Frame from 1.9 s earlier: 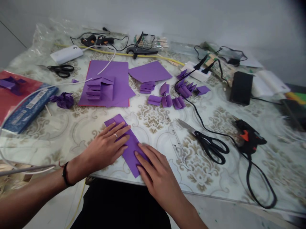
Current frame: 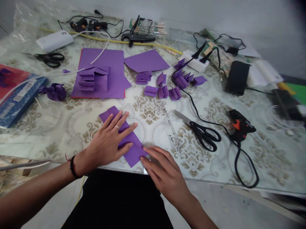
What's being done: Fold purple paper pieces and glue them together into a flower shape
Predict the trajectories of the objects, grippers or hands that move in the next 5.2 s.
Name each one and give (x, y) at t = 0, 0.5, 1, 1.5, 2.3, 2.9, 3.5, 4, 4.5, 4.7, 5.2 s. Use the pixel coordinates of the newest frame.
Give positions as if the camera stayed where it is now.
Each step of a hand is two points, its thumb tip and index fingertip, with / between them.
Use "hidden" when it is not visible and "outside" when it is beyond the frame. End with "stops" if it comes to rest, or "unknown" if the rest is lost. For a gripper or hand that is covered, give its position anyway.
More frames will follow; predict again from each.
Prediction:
left hand: (130, 141)/(137, 125) (131, 142)/(142, 134) (132, 142)/(141, 134) (133, 144)/(140, 134) (132, 145)/(137, 126) (134, 145)/(127, 118) (128, 140)/(124, 118) (124, 136)/(123, 119) (123, 135)/(130, 120) (123, 135)/(129, 120) (124, 134)/(124, 115)
right hand: (147, 161)/(139, 158) (145, 163)/(136, 160) (147, 168)/(138, 163) (154, 166)/(145, 158) (146, 166)/(135, 158) (145, 165)/(135, 159) (142, 163)/(134, 158) (142, 163)/(133, 159) (142, 163)/(131, 155) stops

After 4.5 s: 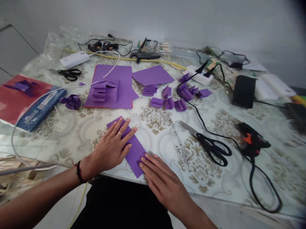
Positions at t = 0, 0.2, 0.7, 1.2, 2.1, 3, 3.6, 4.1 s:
left hand: (130, 143)/(137, 129) (130, 143)/(137, 129) (131, 142)/(132, 124) (135, 146)/(133, 124) (136, 148)/(140, 129) (142, 159)/(140, 127) (142, 159)/(135, 125) (130, 157)/(133, 138)
right hand: (148, 174)/(138, 165) (148, 173)/(137, 164) (148, 173)/(138, 166) (145, 164)/(139, 160) (149, 154)/(139, 142) (161, 174)/(152, 165) (145, 156)/(138, 146) (141, 150)/(135, 139)

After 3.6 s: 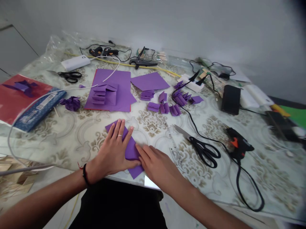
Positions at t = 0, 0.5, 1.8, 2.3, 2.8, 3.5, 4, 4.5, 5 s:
clear plastic ruler: (173, 146) (173, 146) (173, 146) (173, 146) (173, 146) (174, 145) (176, 153) (154, 173) (151, 165)
left hand: (138, 161)/(133, 127) (127, 158)/(131, 140) (127, 164)/(130, 147) (127, 159)/(127, 149) (126, 157)/(131, 142) (135, 151)/(139, 132) (135, 153)/(143, 128) (134, 153)/(137, 128) (133, 153)/(132, 134)
right hand: (142, 158)/(135, 148) (138, 151)/(133, 140) (132, 133)/(122, 124) (128, 132)/(122, 122) (154, 162)/(140, 149) (170, 144)/(174, 136) (165, 145)/(174, 151) (144, 161)/(136, 153) (144, 155)/(134, 147)

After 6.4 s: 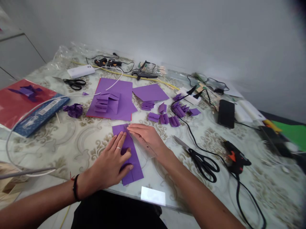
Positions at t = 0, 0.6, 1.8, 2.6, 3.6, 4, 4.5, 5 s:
folded purple paper strip: (127, 153) (128, 153) (127, 153) hidden (126, 153) (126, 153) (126, 162) (129, 157)
clear plastic ruler: (143, 148) (146, 149) (172, 212) (163, 201) (156, 183) (174, 205) (174, 155) (179, 164)
left hand: (132, 165)/(129, 154) (126, 147)/(130, 126) (131, 163)/(132, 134) unknown
right hand: (131, 131)/(123, 131) (134, 134)/(125, 133) (157, 199)/(146, 189) (150, 189)/(137, 182) (145, 177)/(135, 168) (158, 198)/(146, 191) (174, 157)/(174, 146) (131, 170)/(128, 150)

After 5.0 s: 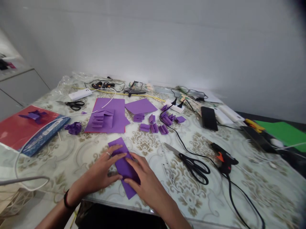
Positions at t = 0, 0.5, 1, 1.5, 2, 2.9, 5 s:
folded purple paper strip: (125, 167) (127, 166) (124, 161) (127, 156) (140, 146) (138, 148) (140, 145)
left hand: (118, 172)/(125, 154) (118, 162)/(121, 151) (120, 181)/(128, 177) (122, 156)/(114, 154) (136, 141)/(132, 136) (135, 143)/(130, 127) (134, 142)/(133, 140)
right hand: (127, 180)/(124, 160) (134, 171)/(129, 152) (131, 164)/(128, 156) (135, 159)/(133, 154) (140, 144)/(144, 133) (143, 144)/(143, 137) (148, 141)/(146, 141)

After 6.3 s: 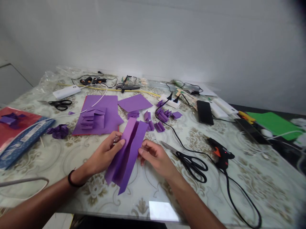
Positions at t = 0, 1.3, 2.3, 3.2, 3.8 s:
folded purple paper strip: (126, 154) (132, 159) (128, 165) (131, 169) (129, 170)
left hand: (124, 139)/(125, 142) (128, 145)/(121, 140) (130, 148)/(131, 143) (132, 151)/(133, 150) (128, 146)/(130, 152)
right hand: (137, 149)/(140, 154) (136, 150)/(137, 143) (134, 151)/(135, 146) (136, 149)/(140, 155) (136, 147)/(141, 158)

